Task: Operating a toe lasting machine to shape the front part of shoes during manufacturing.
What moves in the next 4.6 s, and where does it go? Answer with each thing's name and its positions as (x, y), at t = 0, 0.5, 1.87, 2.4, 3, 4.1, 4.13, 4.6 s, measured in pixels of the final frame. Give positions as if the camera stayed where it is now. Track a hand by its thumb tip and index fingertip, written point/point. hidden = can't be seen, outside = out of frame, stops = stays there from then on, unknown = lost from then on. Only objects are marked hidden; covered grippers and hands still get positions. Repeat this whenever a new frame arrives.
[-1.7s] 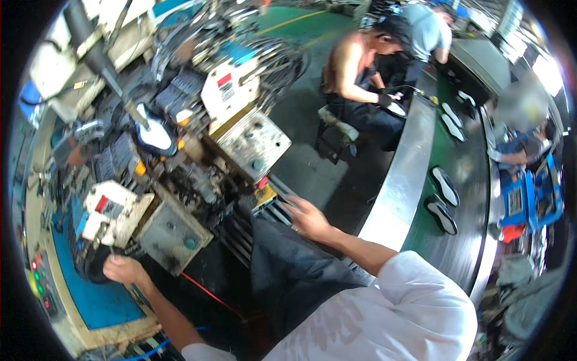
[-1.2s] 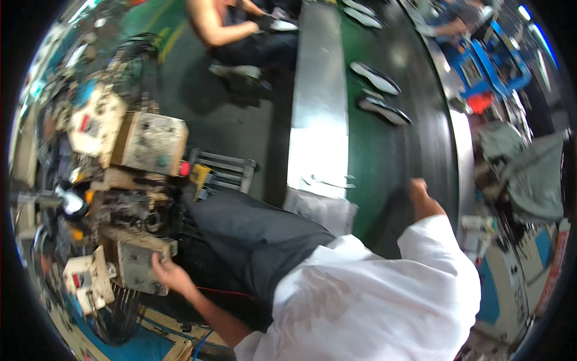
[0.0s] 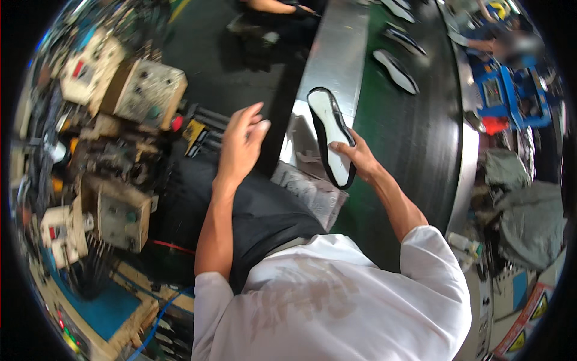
black shoe on last with white insole: (57, 152) (57, 152) (57, 152) (57, 152) (57, 152) (149, 285) (153, 287) (172, 277)
black shoe on last with white insole: (331, 137) (213, 205) (208, 212) (209, 182) (208, 173) (87, 150) stops
left hand: (262, 125)/(260, 108) (167, 199)/(162, 189) (212, 226)/(183, 207) (180, 172)/(175, 164) (162, 179)/(164, 174) (149, 297)/(156, 264) (152, 298)/(160, 265) (172, 280)/(184, 255)
right hand: (333, 146)/(338, 131) (226, 220)/(217, 184) (227, 210)/(199, 183) (238, 217)/(207, 186) (236, 200)/(216, 189) (111, 179)/(93, 169) (110, 180)/(91, 170) (110, 179)/(88, 171)

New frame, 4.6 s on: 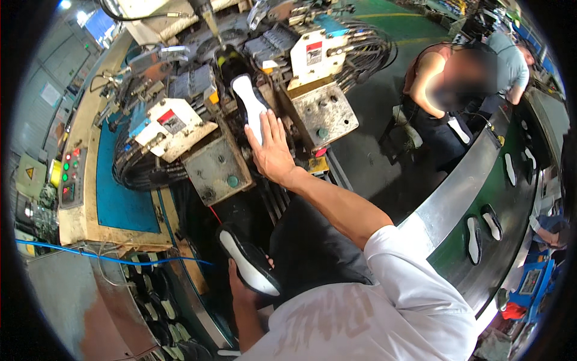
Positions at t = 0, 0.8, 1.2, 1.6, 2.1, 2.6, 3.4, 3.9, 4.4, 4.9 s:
black shoe on last with white insole: (248, 262) (266, 218) (262, 221) (265, 253) outside outside outside hidden hidden hidden
black shoe on last with white insole: (252, 106) (228, 72) (234, 79) (239, 84) stops
left hand: (228, 258)/(256, 251) (250, 212)/(274, 213) (250, 217)/(260, 209) (256, 266)/(252, 249) outside outside outside (251, 262)/(243, 249) (357, 250)/(362, 244) (350, 246)/(353, 240)
right hand: (258, 148)/(249, 124) (227, 98)/(221, 79) (244, 147)/(244, 135) (256, 210)/(250, 218) (289, 211)/(287, 213) (284, 217)/(282, 216) (289, 221)/(284, 221) (320, 210)/(314, 205) (447, 289)/(455, 285) (452, 251)/(467, 247)

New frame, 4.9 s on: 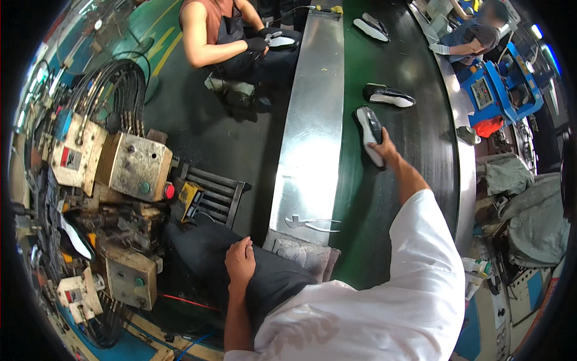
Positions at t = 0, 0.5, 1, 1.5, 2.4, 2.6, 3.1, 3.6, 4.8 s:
black shoe on last with white insole: (77, 237) (77, 237) (77, 237) (77, 237) (77, 237) (77, 237) (77, 237) (77, 237) (94, 243)
black shoe on last with white insole: (371, 136) (357, 176) (222, 276) (176, 299) (176, 317) (174, 313) (170, 302) (184, 279) (110, 273)
left hand: (247, 249)/(246, 241) (247, 236)/(246, 227) (174, 236)/(171, 221) (156, 282)/(146, 269) (203, 311)/(175, 297) (202, 308)/(176, 295) (163, 276)/(148, 258) (173, 253)/(173, 247) (86, 245)/(92, 233)
right hand: (364, 146)/(379, 127) (354, 180)/(367, 168) (243, 280)/(230, 232) (221, 291)/(193, 251) (229, 282)/(198, 268) (227, 281)/(198, 267) (215, 291)/(184, 255) (242, 280)/(214, 284) (184, 262)/(159, 252)

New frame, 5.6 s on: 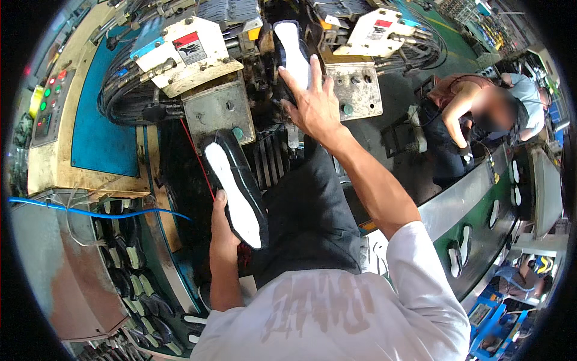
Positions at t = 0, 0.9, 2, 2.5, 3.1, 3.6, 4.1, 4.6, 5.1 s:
black shoe on last with white insole: (234, 191) (265, 174) (296, 205) (206, 308) outside outside hidden hidden hidden
black shoe on last with white insole: (293, 56) hidden hidden hidden hidden hidden (314, 32) stops
left hand: (218, 188)/(244, 182) (257, 181)/(253, 164) (294, 236)/(266, 198) (224, 304)/(190, 305) outside outside (163, 327)/(160, 320) (235, 167)/(237, 157) (302, 143)/(286, 134)
right hand: (291, 101)/(282, 71) (275, 56)/(276, 32) (288, 198)/(286, 175) (274, 191)/(269, 186) (282, 179)/(279, 176) (293, 181)/(290, 177) (309, 184)/(305, 172) (311, 188)/(309, 178) (313, 189)/(312, 179)

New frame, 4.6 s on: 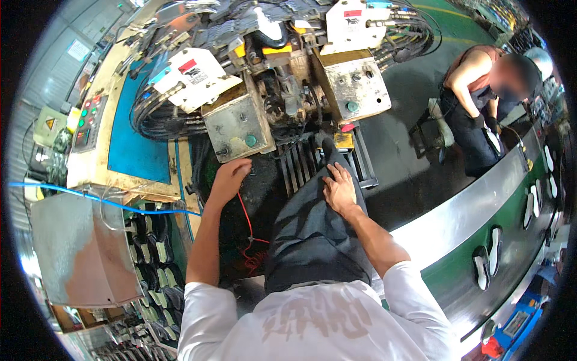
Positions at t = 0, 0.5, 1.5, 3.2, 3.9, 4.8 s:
black shoe on last with white insole: (269, 27) (269, 27) (309, 131) outside hidden hidden
left hand: (245, 167)/(247, 159) (318, 146)/(304, 139) (289, 117)/(301, 107) outside outside (366, 220)/(377, 217)
right hand: (326, 187)/(324, 178) (328, 188)/(327, 179) (333, 110)/(329, 95) (310, 172)/(307, 172) (312, 187)/(307, 185) (460, 298)/(475, 289)

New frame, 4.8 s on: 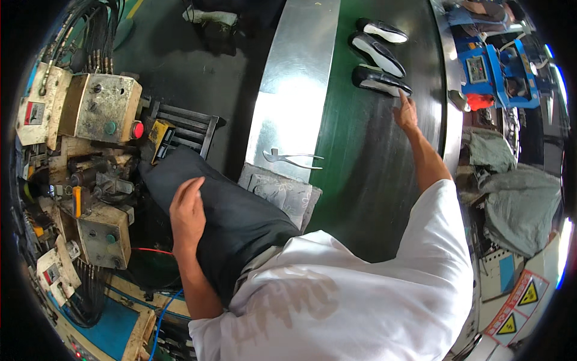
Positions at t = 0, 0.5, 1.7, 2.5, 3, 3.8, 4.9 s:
black shoe on last with white insole: (382, 82) (379, 95) (171, 245) (183, 240) (180, 246) (175, 248) (175, 252)
left hand: (197, 194)/(201, 180) (180, 204)/(183, 193) (140, 245)/(135, 218) (161, 232)/(153, 211) (184, 236)/(169, 212) (164, 233)/(156, 214) (165, 244)/(153, 230)
right hand: (396, 109)/(400, 88) (376, 104)/(390, 87) (191, 244)/(185, 210) (161, 219)/(160, 196) (183, 218)/(179, 202) (192, 232)/(197, 213) (190, 240)/(189, 218)

